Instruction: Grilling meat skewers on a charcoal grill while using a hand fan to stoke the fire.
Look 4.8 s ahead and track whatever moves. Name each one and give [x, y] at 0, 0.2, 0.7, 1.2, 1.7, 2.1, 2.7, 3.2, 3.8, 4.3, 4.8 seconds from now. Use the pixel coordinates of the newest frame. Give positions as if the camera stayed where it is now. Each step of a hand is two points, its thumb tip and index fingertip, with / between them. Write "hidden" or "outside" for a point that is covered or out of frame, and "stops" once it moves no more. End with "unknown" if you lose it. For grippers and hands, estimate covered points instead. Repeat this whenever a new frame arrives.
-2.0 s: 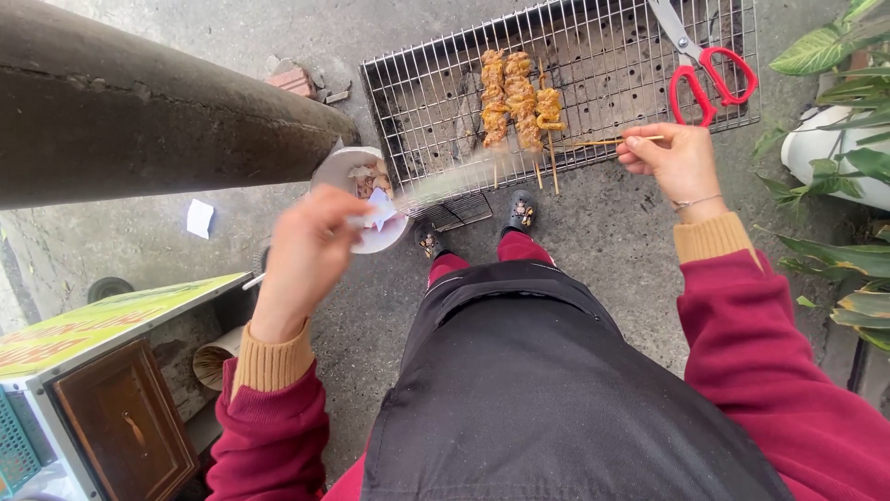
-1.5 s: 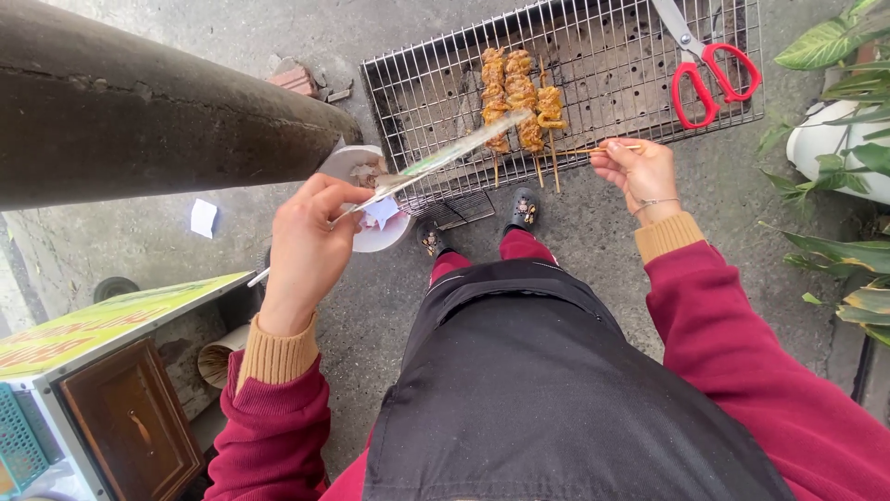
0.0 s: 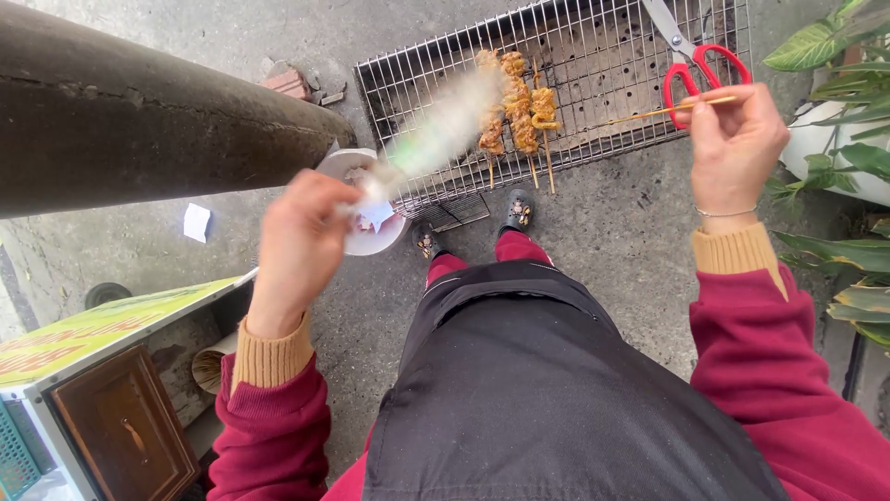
green and white hand fan: [434, 135] [450, 172] [446, 178] [463, 163] [435, 149] [458, 205] [438, 122] [445, 123] [488, 194] [481, 254] [457, 187]
bare bamboo skewer: [656, 113] [609, 118] [618, 118] [622, 114] [637, 119] [592, 138] [589, 113] [599, 107] [654, 87] [628, 104] [628, 104]
left hand: [350, 214]/[361, 200] [361, 217]/[378, 206] [358, 227]/[375, 218] [372, 221]/[392, 209] [358, 207]/[377, 194] [379, 231]/[398, 216] [350, 207]/[371, 189] [356, 203]/[376, 186] [385, 218]/[407, 211] [394, 250]/[417, 242] [372, 231]/[388, 219]
right hand: [703, 100]/[702, 102] [632, 103]/[625, 106] [654, 107]/[657, 109] [646, 103]/[650, 103] [676, 107]/[668, 109] [607, 135]/[603, 133] [601, 107]/[594, 108] [612, 101]/[605, 101] [691, 111]/[693, 110] [566, 183]/[567, 179] [525, 182]/[527, 187]

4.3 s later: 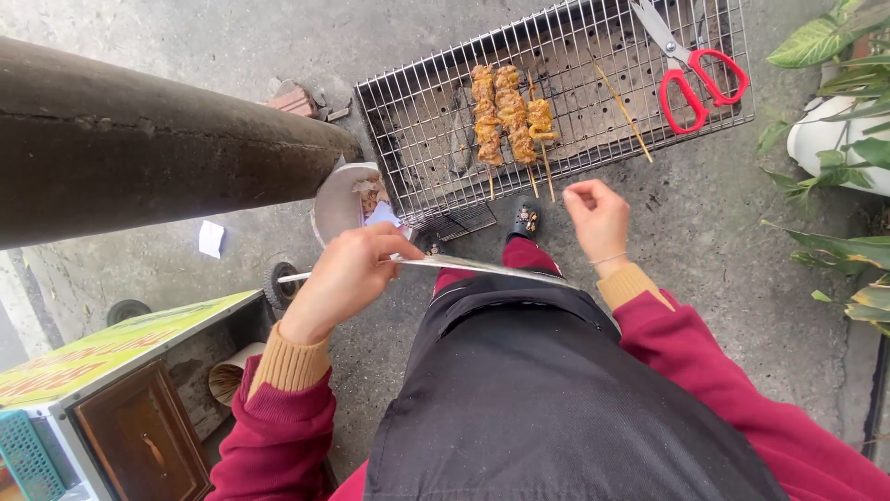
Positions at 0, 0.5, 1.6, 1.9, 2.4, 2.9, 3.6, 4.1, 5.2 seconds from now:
green and white hand fan: [480, 267] [455, 203] [761, 57] [610, 264] [695, 78] [645, 179] [684, 78] [625, 247] [725, 22]
left hand: [394, 266]/[417, 258] [373, 249]/[388, 236] [511, 218]/[507, 201] [482, 204]/[479, 205] [496, 195]/[489, 204] [500, 193]/[502, 191] [507, 199]/[506, 201] [514, 200]/[510, 198] [545, 250]/[546, 248]
right hand: [567, 192]/[567, 189] [526, 193]/[528, 197] [716, 171]/[734, 145] [743, 281]/[707, 243] [812, 193]/[786, 146] [796, 203]/[766, 167] [826, 171]/[808, 131] [765, 238]/[726, 225] [829, 139]/[807, 97]

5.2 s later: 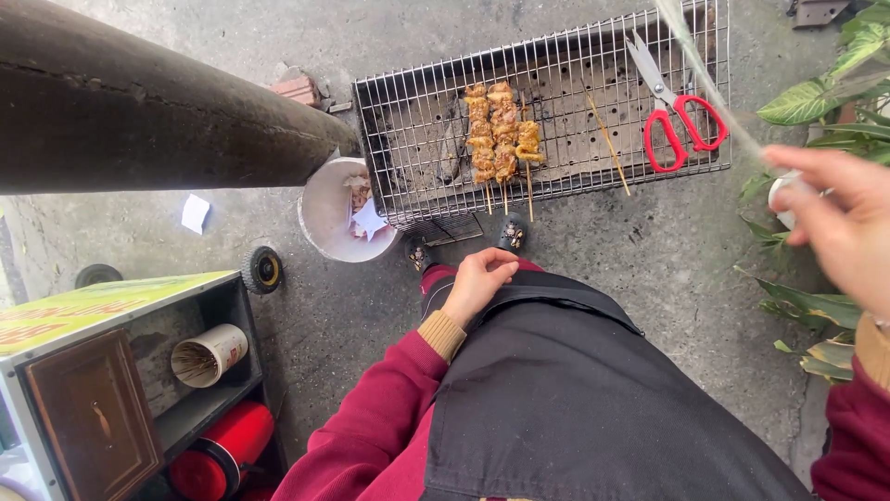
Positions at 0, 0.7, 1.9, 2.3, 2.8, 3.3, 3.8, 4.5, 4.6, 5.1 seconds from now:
green and white hand fan: [699, 70] [352, 167] [417, 197] [337, 207] [458, 251] [379, 148] [431, 213] [387, 169] [420, 242] [392, 163]
red-handled scissors: [672, 104] [672, 104] [555, 151] [603, 120] [669, 98] [651, 103] stops
left hand: [516, 265]/[517, 263] [438, 234]/[451, 233] [340, 275]/[357, 250] [316, 260]/[330, 234] [355, 279]/[397, 264] [327, 247]/[343, 220] [345, 250]/[368, 235] [308, 243]/[324, 224] [337, 270]/[359, 257] [318, 237]/[334, 216]
right hand: [781, 193]/[766, 151] [525, 222]/[517, 223] [570, 167]/[556, 145] [601, 145]/[599, 110] [675, 126]/[674, 92] [642, 124]/[660, 91] [532, 212]/[528, 208] [524, 210]/[528, 208] [526, 208]/[530, 207] [529, 217]/[530, 213]

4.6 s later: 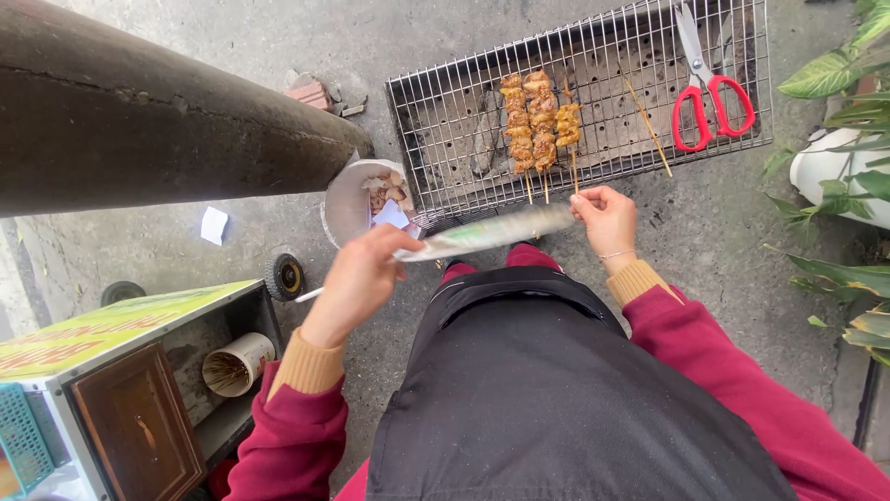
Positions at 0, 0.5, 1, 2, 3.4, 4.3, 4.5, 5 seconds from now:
green and white hand fan: [484, 234] [453, 157] [492, 225] [452, 162] [461, 165] [461, 163] [466, 158] [457, 152]
bare bamboo skewer: [648, 124] [648, 124] [650, 123] [625, 88] [651, 88] [682, 79] [648, 90] [645, 80]
left hand: [402, 267]/[425, 252] [382, 235]/[399, 213] [406, 255]/[427, 243] [384, 251]/[403, 230] [387, 247]/[408, 225] [389, 245]/[410, 225] [392, 242]/[413, 218] [391, 234]/[406, 215]
right hand: [572, 196]/[575, 194] [574, 204]/[575, 201] [654, 152]/[663, 146] [596, 104]/[598, 102] [619, 100]/[625, 96] [648, 94]/[650, 89] [608, 116]/[612, 110] [619, 108]/[616, 102]

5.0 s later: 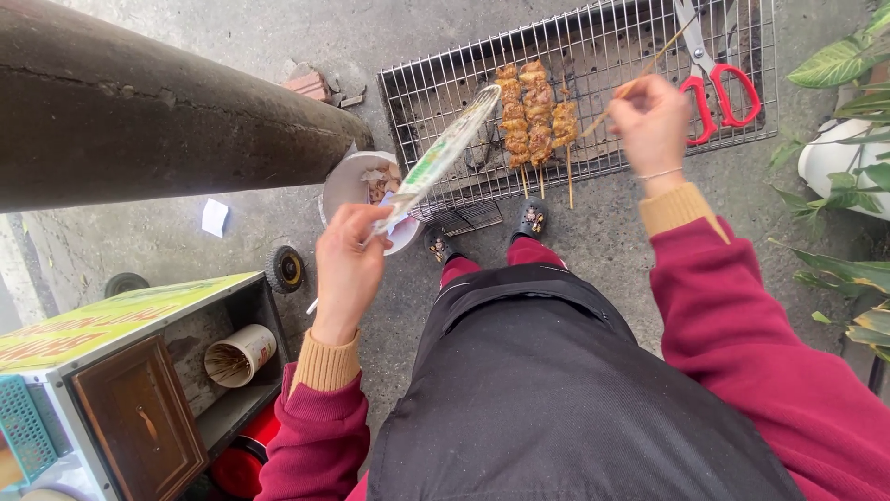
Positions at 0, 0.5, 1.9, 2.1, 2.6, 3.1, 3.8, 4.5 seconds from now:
green and white hand fan: [445, 150] [492, 226] [463, 237] [402, 169] [387, 142] [479, 228] [448, 147] [499, 267]
bare bamboo skewer: [642, 74] [648, 93] [544, 94] [552, 97] [563, 95] [647, 87] [656, 85] [656, 85]
red-handled scissors: [708, 70] [708, 70] [708, 70] [708, 70] [708, 70] [708, 70] [708, 70] [653, 134]
left hand: [378, 235]/[393, 215] [391, 251]/[420, 232] [376, 258]/[400, 249] [330, 245]/[342, 225] [320, 229]/[336, 209] [382, 244]/[410, 235] [378, 230]/[393, 214] [405, 261]/[434, 254]
right hand: [615, 103]/[612, 97] [657, 112]/[666, 90] [525, 106]/[526, 102] [530, 117]/[532, 114] [538, 109]/[539, 108] [638, 114]/[645, 80] [642, 160]/[643, 153] [620, 168]/[659, 124]

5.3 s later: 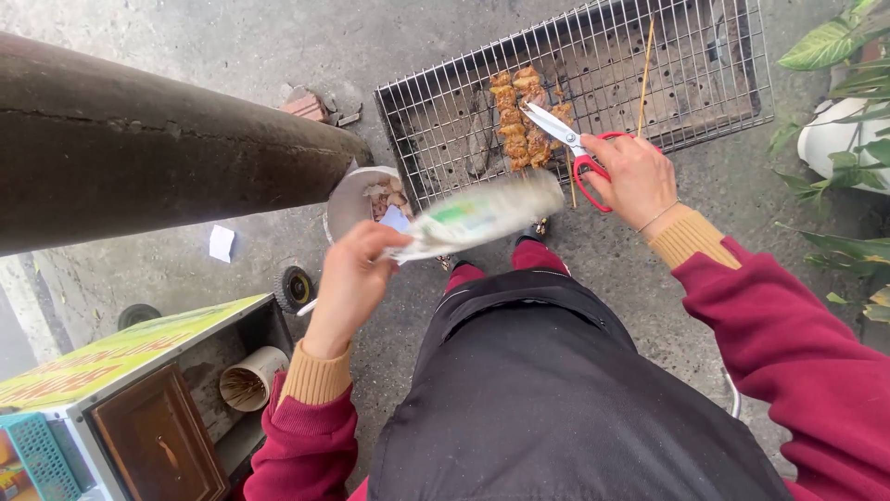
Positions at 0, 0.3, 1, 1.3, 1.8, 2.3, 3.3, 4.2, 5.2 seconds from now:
green and white hand fan: [477, 216] [472, 212] [439, 139] [430, 131] [498, 247] [510, 258] [435, 147] [455, 195] [445, 195]
red-handled scissors: [578, 146] [579, 144] [695, 89] stops
left hand: [394, 262]/[410, 245] [390, 260]/[406, 242] [373, 227]/[383, 204] [362, 223]/[383, 201] [404, 252]/[433, 244] [414, 266]/[442, 261] [364, 229]/[379, 211] [380, 250]/[393, 235] [368, 248]/[381, 228]
right hand: [589, 178]/[583, 142] [589, 174]/[581, 138] [685, 117]/[703, 87] [691, 123]/[707, 92] [571, 212]/[567, 210] [570, 194]/[570, 192] [542, 200]/[547, 201] [548, 200]/[550, 202] [523, 199]/[528, 201]

